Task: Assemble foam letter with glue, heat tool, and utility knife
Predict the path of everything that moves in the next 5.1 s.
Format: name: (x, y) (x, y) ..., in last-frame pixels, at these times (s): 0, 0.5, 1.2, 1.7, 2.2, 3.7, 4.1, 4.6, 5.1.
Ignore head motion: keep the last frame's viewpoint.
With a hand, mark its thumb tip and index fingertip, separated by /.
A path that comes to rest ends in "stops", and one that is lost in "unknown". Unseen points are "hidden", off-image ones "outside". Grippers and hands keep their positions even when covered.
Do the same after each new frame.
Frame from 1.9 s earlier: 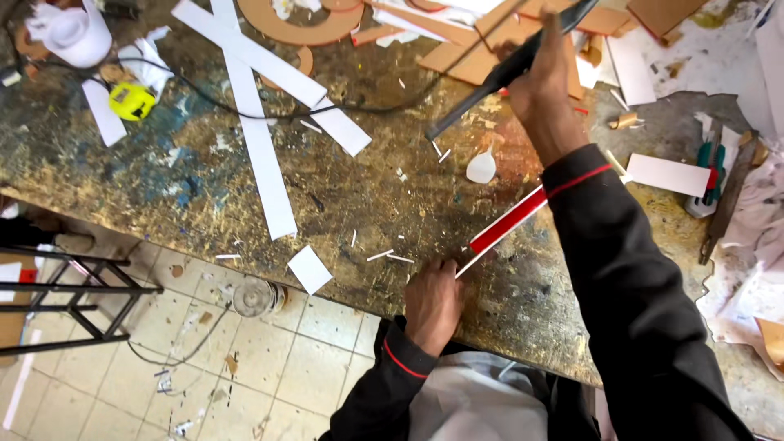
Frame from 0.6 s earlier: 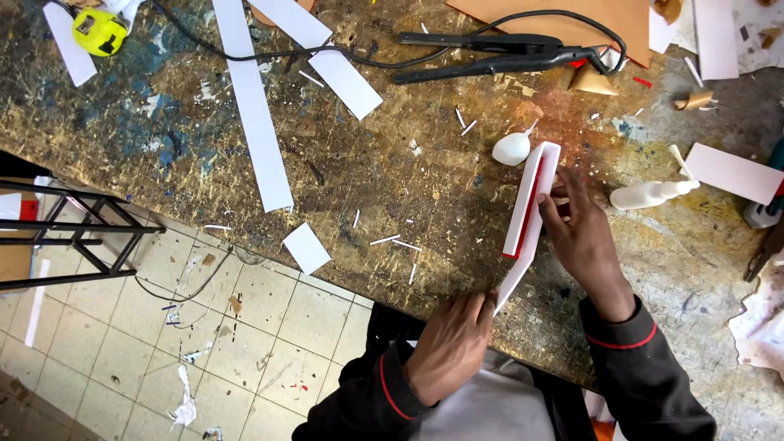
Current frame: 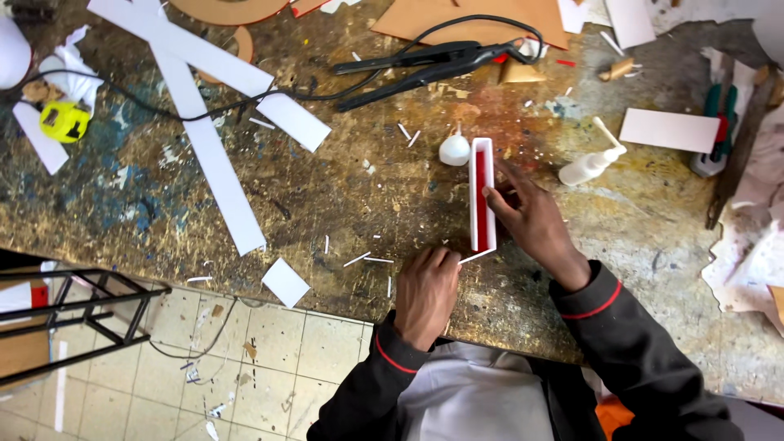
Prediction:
black corded heat tongs: (429, 66) (429, 66) (429, 66) (429, 66) (429, 66) (429, 66) (429, 66) (473, 13) (565, 161)
left hand: (454, 270)/(456, 265) (462, 257)/(463, 258) (485, 258)/(474, 265) (477, 263)/(471, 262) (467, 258)/(470, 246) (440, 249)/(437, 256) (448, 278)/(438, 257) (466, 247)/(441, 245) (448, 248)/(449, 243)
right hand: (489, 190)/(495, 158) (491, 190)/(494, 161) (491, 209)/(485, 146) (491, 207)/(481, 147) (485, 205)/(479, 140) (511, 170)/(507, 146) (467, 51)/(460, 89) (530, 19)/outside (588, 70)/(567, 61)

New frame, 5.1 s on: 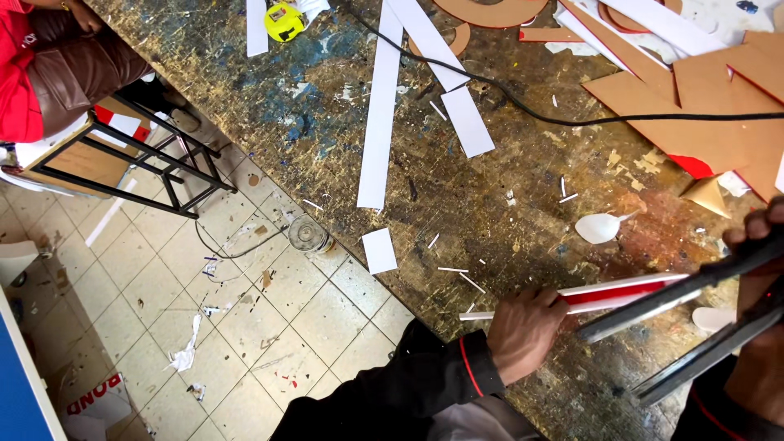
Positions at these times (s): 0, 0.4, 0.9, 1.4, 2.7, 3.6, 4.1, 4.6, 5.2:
black corded heat tongs: (729, 306) (755, 333) (655, 350) (607, 295) (583, 268) (618, 309) (619, 309) (615, 337) (619, 359)
left hand: (550, 312)/(555, 309) (569, 320)/(562, 311) (540, 314)/(538, 319) (536, 309)/(537, 303) (534, 296)/(536, 305) (553, 303)/(553, 306) (552, 309)/(556, 305) (552, 290)/(547, 294) (550, 296)/(552, 292)
right hand: outside (756, 290)/(760, 292) (702, 393)/(713, 386) (643, 337)/(679, 339) (610, 288)/(633, 289) (612, 301)/(629, 300) (616, 300)/(636, 297) (638, 336)/(612, 325) (656, 346)/(633, 359)

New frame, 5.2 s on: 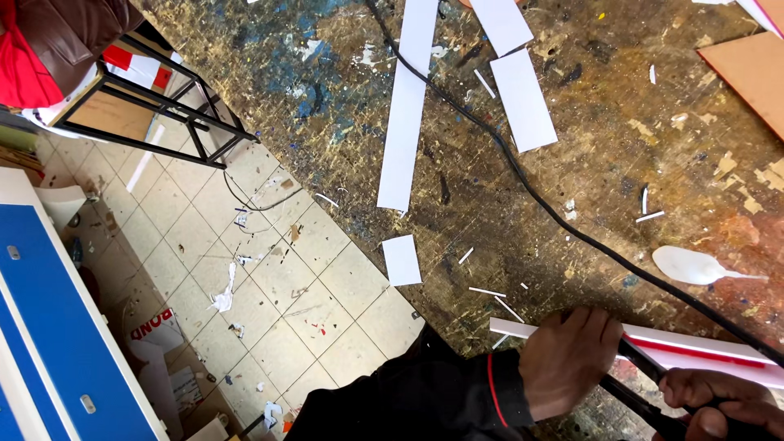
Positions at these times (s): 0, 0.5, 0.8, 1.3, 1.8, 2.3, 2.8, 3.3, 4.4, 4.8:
white and red foam letter: (696, 355) (704, 359) (714, 358) (717, 357) (718, 358) (717, 359) (717, 358) (712, 363) outside (760, 439)
black corded heat tongs: (676, 410) (698, 431) (707, 437) (703, 433) (695, 431) (691, 427) (693, 428) (717, 440) (625, 143) (625, 143)
left hand: (603, 344)/(606, 339) (604, 346)/(605, 343) (612, 337)/(609, 342) (607, 334)/(611, 338) (610, 337)/(611, 338) (606, 341)/(608, 341) (604, 339)/(608, 343) (566, 339)/(581, 326) outside (608, 429)/(615, 410)
right hand: (727, 401)/(693, 408) (717, 415)/(739, 415) (731, 423)/(754, 425) (733, 422)/(758, 422) (725, 416)/(750, 420) (717, 413)/(741, 415) (718, 411)/(740, 415) (741, 430)/(773, 427) outside/(783, 418) outside

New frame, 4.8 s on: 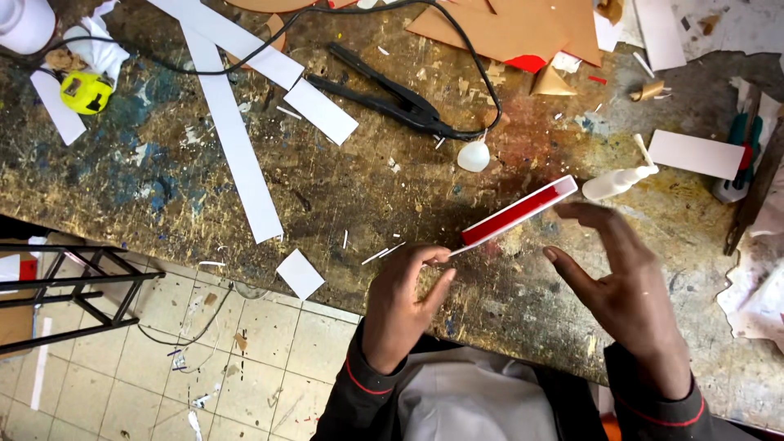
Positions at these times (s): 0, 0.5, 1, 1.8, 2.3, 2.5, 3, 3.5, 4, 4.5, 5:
white and red foam letter: (517, 213) (518, 212) (511, 211) (510, 209) (506, 205) (505, 206) (503, 207) (501, 207) (501, 207) (500, 212) (499, 225)
left hand: (452, 272)/(445, 256) (433, 269)/(440, 265) (471, 268)/(470, 262) (479, 262)/(474, 266) (474, 256)/(477, 255) (471, 256)/(479, 252) (470, 260)/(477, 252) (472, 258)/(478, 251) (464, 263)/(474, 253) stops
right hand: (545, 256)/(558, 214) (531, 233)/(490, 211) (528, 239)/(488, 223) (517, 267)/(479, 224) (504, 267)/(473, 229) (510, 269)/(472, 223) (518, 252)/(475, 223) (517, 254)/(472, 221) (517, 265)/(475, 217) (564, 231)/(540, 215) (469, 157)/(477, 139)

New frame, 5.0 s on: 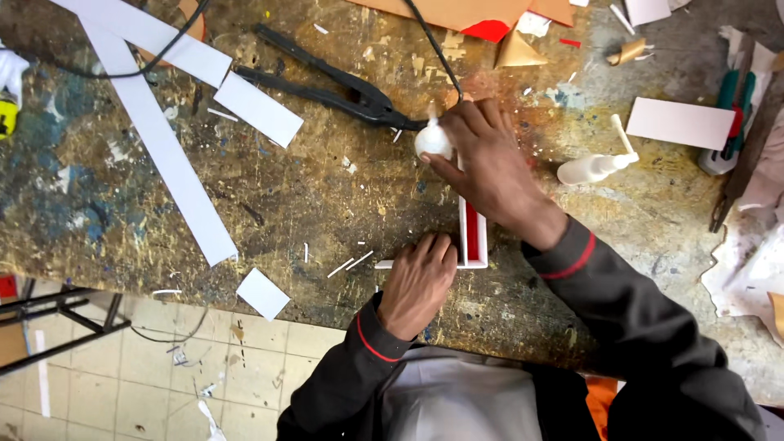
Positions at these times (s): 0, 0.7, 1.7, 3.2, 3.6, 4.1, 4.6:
white and red foam letter: (472, 220) (477, 214) (474, 210) (472, 209) (473, 203) stops
white glue squeeze bottle: (432, 142) (534, 222) (494, 232) (559, 263) (558, 267) (558, 271) (552, 275)
left hand: (436, 266)/(449, 255) (450, 263)/(448, 257) (447, 254)/(446, 266) (450, 256)/(447, 266) (449, 257)/(476, 221) (450, 254)/(473, 218) (450, 258)/(469, 220)
right hand: (430, 156)/(437, 133) (510, 223)/(507, 208) (475, 233)/(478, 223) (556, 249)/(560, 245) (555, 252)/(560, 248) (554, 258)/(560, 254) (550, 266)/(556, 256)

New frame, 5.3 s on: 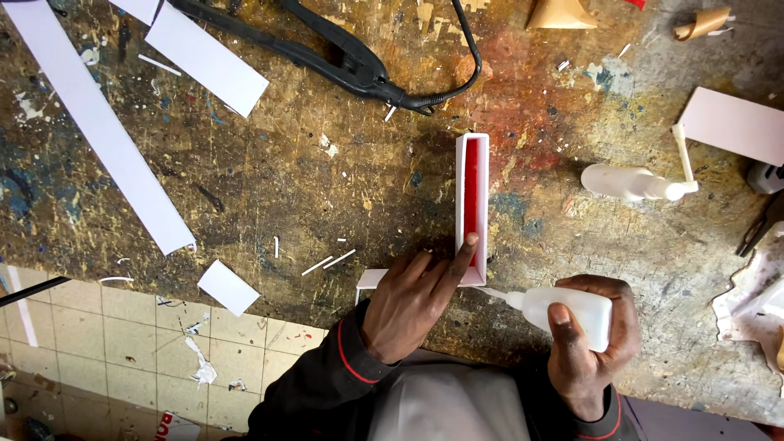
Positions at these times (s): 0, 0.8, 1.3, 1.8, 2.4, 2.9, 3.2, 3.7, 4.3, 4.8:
white and red foam letter: (472, 211) (473, 214) (471, 214) (475, 216) (476, 215) (477, 220) (471, 215) (446, 220) stops
white glue squeeze bottle: (564, 315) (545, 277) (537, 277) (567, 210) (510, 166) stops
left hand: (443, 273)/(473, 240) (451, 273)/(475, 243) (452, 273)/(473, 240) (429, 276)/(474, 245) (431, 283)/(477, 246) (440, 274)/(462, 237) (443, 276)/(443, 264) (413, 278)/(422, 269) (412, 278)/(417, 269) (413, 275)/(413, 269)
right hand: (560, 308)/(570, 290) (530, 265)/(537, 257) (520, 266)/(531, 254) (555, 232)/(574, 231) (508, 281)/(509, 255) (490, 294)/(494, 242) (480, 260)/(486, 180) (434, 200)/(440, 134) stops

